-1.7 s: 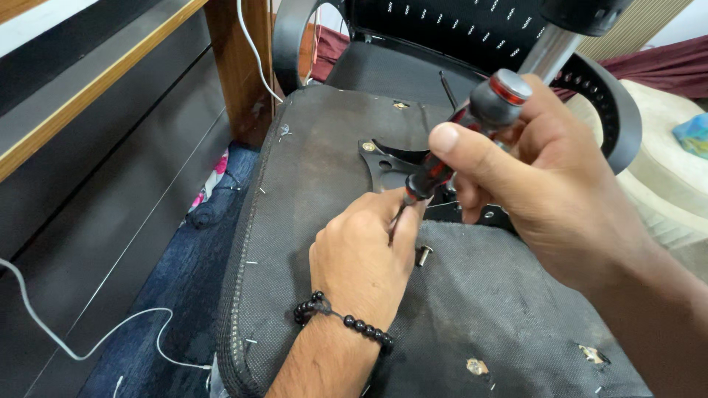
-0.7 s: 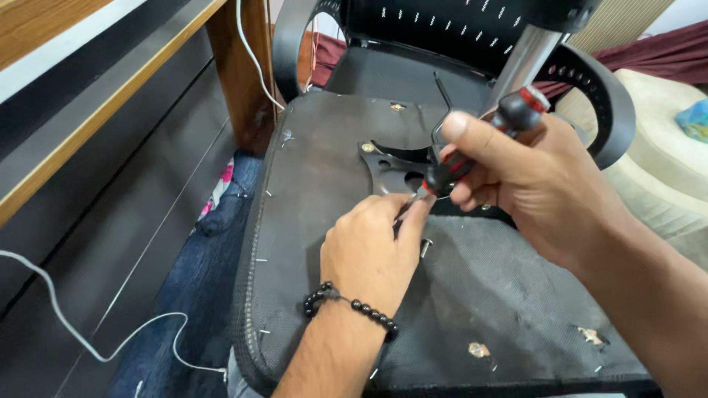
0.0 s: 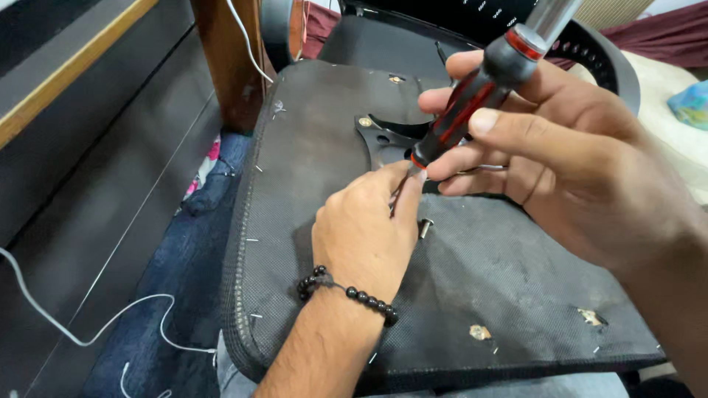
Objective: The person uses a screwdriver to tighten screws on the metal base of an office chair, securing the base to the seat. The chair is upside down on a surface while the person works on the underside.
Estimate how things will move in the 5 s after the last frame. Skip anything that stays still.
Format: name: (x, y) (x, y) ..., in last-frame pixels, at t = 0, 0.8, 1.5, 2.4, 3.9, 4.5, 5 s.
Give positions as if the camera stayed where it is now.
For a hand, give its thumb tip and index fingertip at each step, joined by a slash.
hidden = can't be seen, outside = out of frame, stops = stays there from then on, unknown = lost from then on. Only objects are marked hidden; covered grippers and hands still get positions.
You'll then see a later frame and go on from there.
red and black screwdriver: (456, 119) (466, 146) (467, 144) (446, 130) (457, 112) stops
left hand: (419, 177)/(411, 170) (428, 183)/(424, 175) (426, 180)/(423, 175) (419, 176)/(417, 169) (397, 212)/(378, 188) stops
right hand: (488, 122)/(463, 79) (485, 133)/(471, 97) (483, 131)/(475, 103) (478, 104)/(467, 81) (505, 71)/(492, 33) (527, 46)/(505, 24) (533, 35)/(498, 34)

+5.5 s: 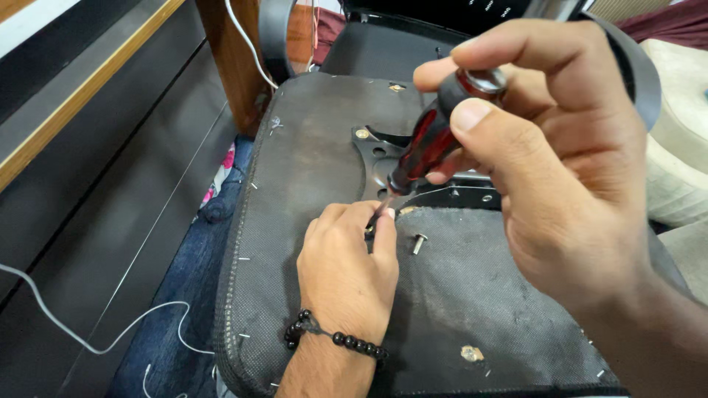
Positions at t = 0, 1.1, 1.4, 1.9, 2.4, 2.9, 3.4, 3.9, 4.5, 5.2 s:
red and black screwdriver: (427, 149) (448, 142) (424, 139) (483, 127) (391, 120) (391, 138) (397, 155) (401, 147) (417, 151) (417, 157)
left hand: (385, 215)/(377, 209) (423, 214)/(386, 159) (316, 90)/(394, 91) (419, 117)/(395, 84) (445, 104)/(376, 124) (431, 145)/(408, 170) (429, 162)/(413, 194) (411, 169)/(410, 213) (408, 169)/(400, 214) (407, 165)/(409, 200)
right hand: (468, 119)/(479, 52) (564, 47)/(451, 140) (493, 25)/(408, 108) outside (458, 55)/(453, 35) (402, 107)/(433, 57) (423, 125)/(449, 67) (427, 112)/(454, 61) (446, 92)/(485, 50) (421, 105)/(479, 64)

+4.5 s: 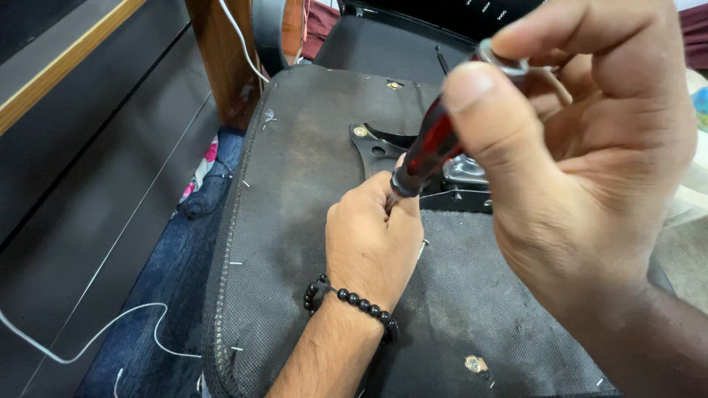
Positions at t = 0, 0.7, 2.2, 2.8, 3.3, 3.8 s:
red and black screwdriver: (429, 149) (430, 156) (425, 149) (431, 156) (421, 163) (443, 164)
left hand: (414, 168)/(402, 213) (414, 163)/(412, 200) (412, 173)/(409, 209) (414, 164)/(406, 207) (413, 172)/(405, 198) (419, 174)/(402, 214)
right hand: (475, 87)/(521, 44) (450, 99)/(519, 58) (457, 100)/(527, 56) (480, 109)/(527, 54) (442, 112)/(512, 38) (479, 108)/(488, 66)

